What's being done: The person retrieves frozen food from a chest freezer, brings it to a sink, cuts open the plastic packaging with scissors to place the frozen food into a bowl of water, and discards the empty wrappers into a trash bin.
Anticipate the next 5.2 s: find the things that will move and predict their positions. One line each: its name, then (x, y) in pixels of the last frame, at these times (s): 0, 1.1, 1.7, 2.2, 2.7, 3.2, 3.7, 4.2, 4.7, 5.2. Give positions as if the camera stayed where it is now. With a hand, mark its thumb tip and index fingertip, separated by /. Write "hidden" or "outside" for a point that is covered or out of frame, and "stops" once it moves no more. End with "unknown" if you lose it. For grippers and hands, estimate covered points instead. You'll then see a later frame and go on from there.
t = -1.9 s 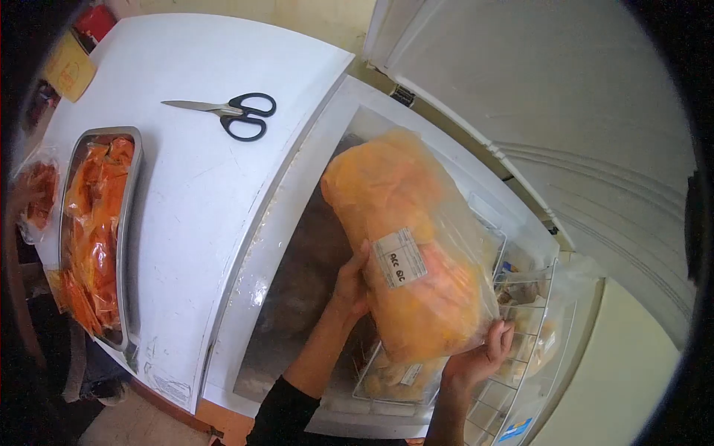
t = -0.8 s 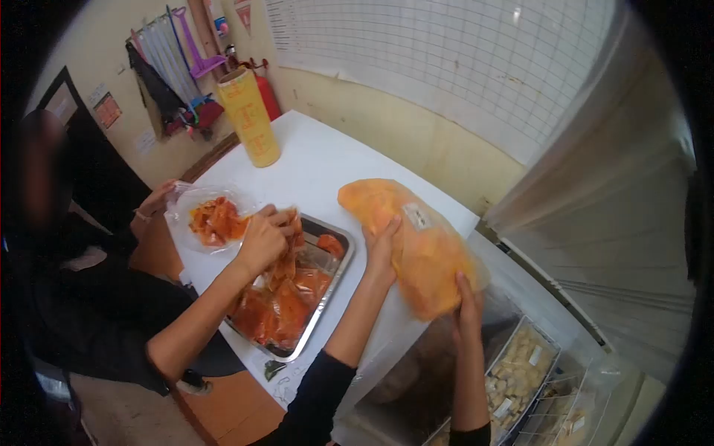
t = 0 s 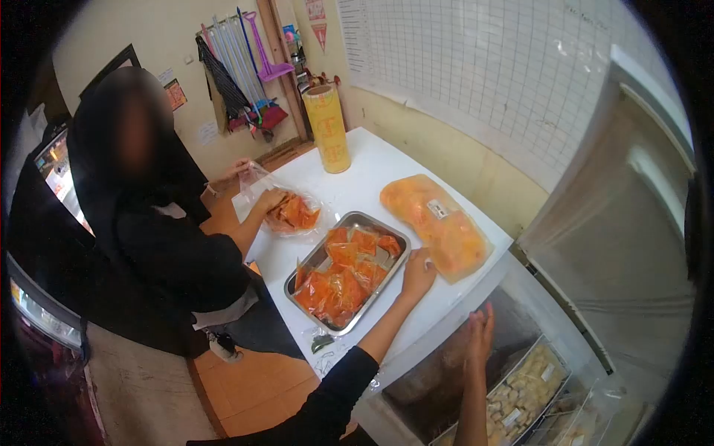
bunch of small orange food packets: hidden hidden (345, 268) (345, 268) (343, 269) (342, 262) (344, 251) (268, 146) (263, 191) (276, 196)
left hand: (430, 262)/(427, 242) (342, 360)/(344, 356) (317, 320)/(303, 310) (314, 313)/(294, 293) (313, 314)/(295, 293) (305, 313)/(286, 292) (290, 271)/(276, 254) (298, 287)/(284, 271) (303, 293)/(301, 292) (304, 294)/(296, 282)
right hand: (478, 315)/(487, 305) (400, 372)/(398, 371) (352, 320)/(356, 309) (334, 320)/(314, 273) (340, 304)/(326, 276) (337, 266)/(333, 245) (348, 246)/(348, 229) (263, 138)/(261, 128) (263, 203)/(268, 169) (383, 244)/(384, 234)

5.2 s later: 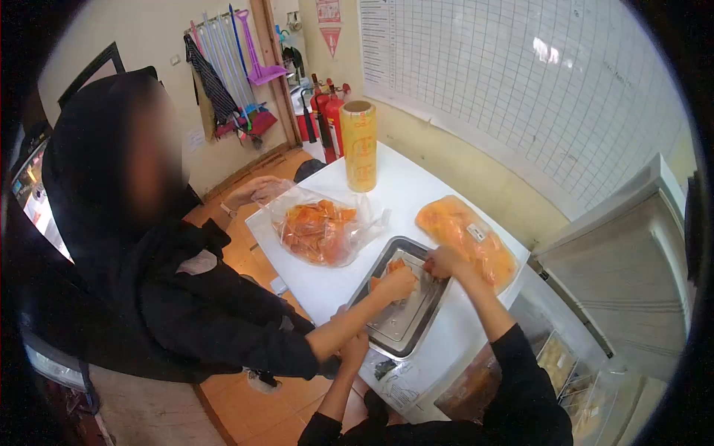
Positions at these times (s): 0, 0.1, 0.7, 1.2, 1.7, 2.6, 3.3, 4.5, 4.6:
large labeled bag of orange frozen food: (469, 240) (469, 240) (469, 240) (465, 240) (467, 238) (480, 233) (414, 282) (402, 284) (402, 284)
small orange food packet: (430, 268) (427, 274) (346, 201) hidden hidden hidden hidden hidden hidden
left hand: (359, 325)/(348, 313) (362, 321)/(346, 309) (365, 322)/(343, 308) (370, 336)/(346, 330) (354, 321)/(332, 314) (360, 333)/(339, 320) (371, 340)/(350, 324) (415, 354)/(407, 348) (437, 363)/(435, 358)
right hand: (432, 269)/(430, 258) (425, 281)/(425, 265) (349, 202)/(353, 187) (477, 262)/(489, 249) (495, 270)/(501, 259) (507, 185)/(510, 200) (383, 273)/(384, 268) (552, 424)/(553, 424) (566, 438)/(567, 436)

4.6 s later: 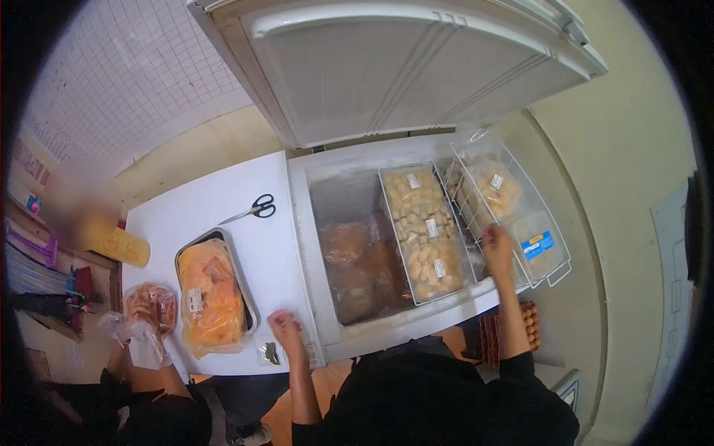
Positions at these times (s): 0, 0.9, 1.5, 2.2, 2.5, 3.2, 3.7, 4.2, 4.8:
left hand: (285, 315)/(281, 313) (341, 314)/(339, 310) (311, 312)/(304, 303) (308, 312)/(298, 306) (307, 317)/(297, 313) (312, 312)/(302, 305) (352, 290)/(340, 270) (349, 294)/(336, 293) (321, 256)/(328, 251)
right hand: (487, 234)/(487, 232) (415, 256)/(414, 251) (348, 259)/(352, 249) (332, 229)/(335, 224) (330, 229)/(332, 224) (337, 294)/(330, 286) (343, 270)/(343, 266) (337, 226)/(341, 220) (319, 241)/(322, 236)

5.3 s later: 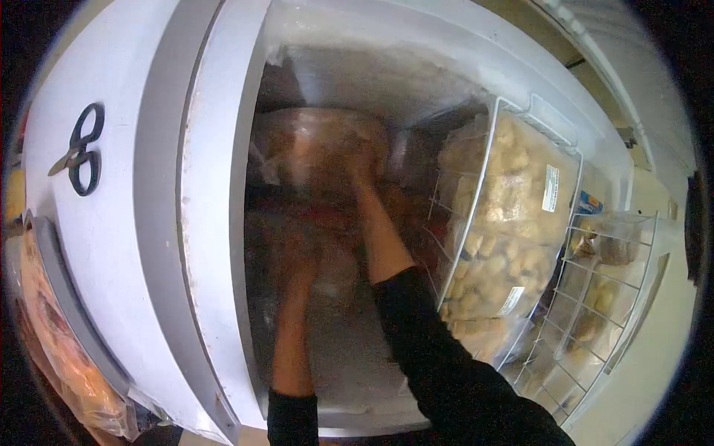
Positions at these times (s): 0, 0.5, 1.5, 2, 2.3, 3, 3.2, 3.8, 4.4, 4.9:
clear bag of pale frozen meat: (312, 262) (305, 266) (301, 212) (321, 204) (322, 201) (323, 200) (323, 205) (325, 240) stops
left hand: (297, 233)/(293, 223) (261, 280)/(281, 270) (297, 259)/(279, 260) (312, 237)/(297, 234) (322, 219)/(308, 216) (289, 169)/(279, 163) (297, 188)/(287, 181) (323, 375)/(313, 354) (298, 439)/(297, 434) (253, 421)/(253, 413)
right hand: (337, 142)/(352, 133) (331, 130)/(347, 123) (327, 131)/(351, 112) (289, 200)/(296, 179) (289, 193)/(296, 169) (302, 199)/(312, 181) (308, 215)/(318, 201) (356, 268)/(353, 268) (365, 287)/(360, 294) (371, 378)/(355, 375)

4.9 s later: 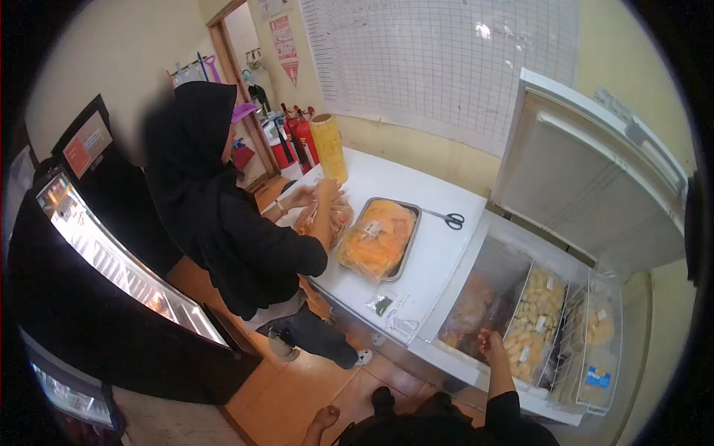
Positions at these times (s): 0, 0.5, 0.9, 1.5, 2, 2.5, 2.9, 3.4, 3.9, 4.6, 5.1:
left hand: (338, 409)/(335, 410) (340, 399)/(339, 400) (336, 422)/(340, 424) (351, 420)/(355, 423) (346, 406)/(350, 411) (357, 410)/(357, 413) (365, 401)/(366, 403) (376, 395)/(377, 396) (372, 407)/(371, 406) (561, 332)/(557, 330) (588, 328)/(584, 337)
right hand: (488, 332)/(482, 330) (489, 333)/(485, 331) (488, 331)/(487, 337) (502, 341)/(493, 346) (501, 354)/(494, 355) (512, 362)/(506, 365) (524, 364)/(516, 365) (533, 360)/(525, 359) (498, 349)/(493, 351) (610, 349)/(624, 338) (625, 329)/(620, 329)

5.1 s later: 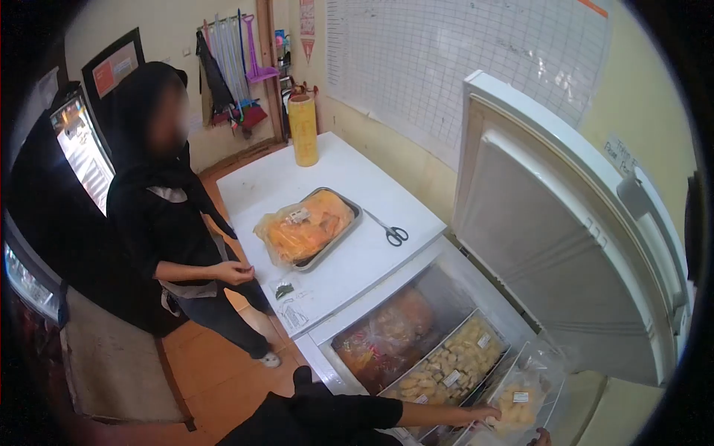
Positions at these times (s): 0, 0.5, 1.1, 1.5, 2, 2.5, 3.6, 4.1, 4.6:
large labeled bag of orange frozen food: (305, 226) (305, 226) (305, 226) (305, 226) (305, 226) (305, 226) (305, 226) (288, 227) (269, 221)
rectangular metal tray: (315, 229) (315, 229) (315, 229) (315, 229) (315, 229) (315, 229) (315, 229) (294, 231) (275, 226)
black-handled scissors: (387, 230) (387, 230) (387, 230) (387, 230) (387, 230) (387, 230) (387, 230) (385, 235) (315, 206)
white chest freezer lid: (569, 240) (569, 240) (569, 240) (569, 240) (569, 240) (544, 266) (401, 333) hidden hidden
wire basket with a food bag and blue-labeled tub: (513, 421) (460, 394) (409, 330) (403, 328) (396, 328) (396, 328) hidden hidden hidden
left hand: (497, 411)/(492, 416) (458, 354)/(455, 355) (417, 297)/(401, 300) (440, 309)/(441, 314) (353, 377)/(358, 371) (298, 369)/(303, 364) (271, 259)/(275, 259) (252, 240)/(254, 240) (230, 205)/(230, 209)
right hand: (544, 430)/(539, 427) (520, 391)/(516, 394) (455, 340)/(451, 341) (445, 339)/(439, 340) (615, 307)/(626, 297) (648, 295)/(658, 283) (353, 268)/(357, 263) (385, 244)/(394, 244) (310, 211)/(313, 214)

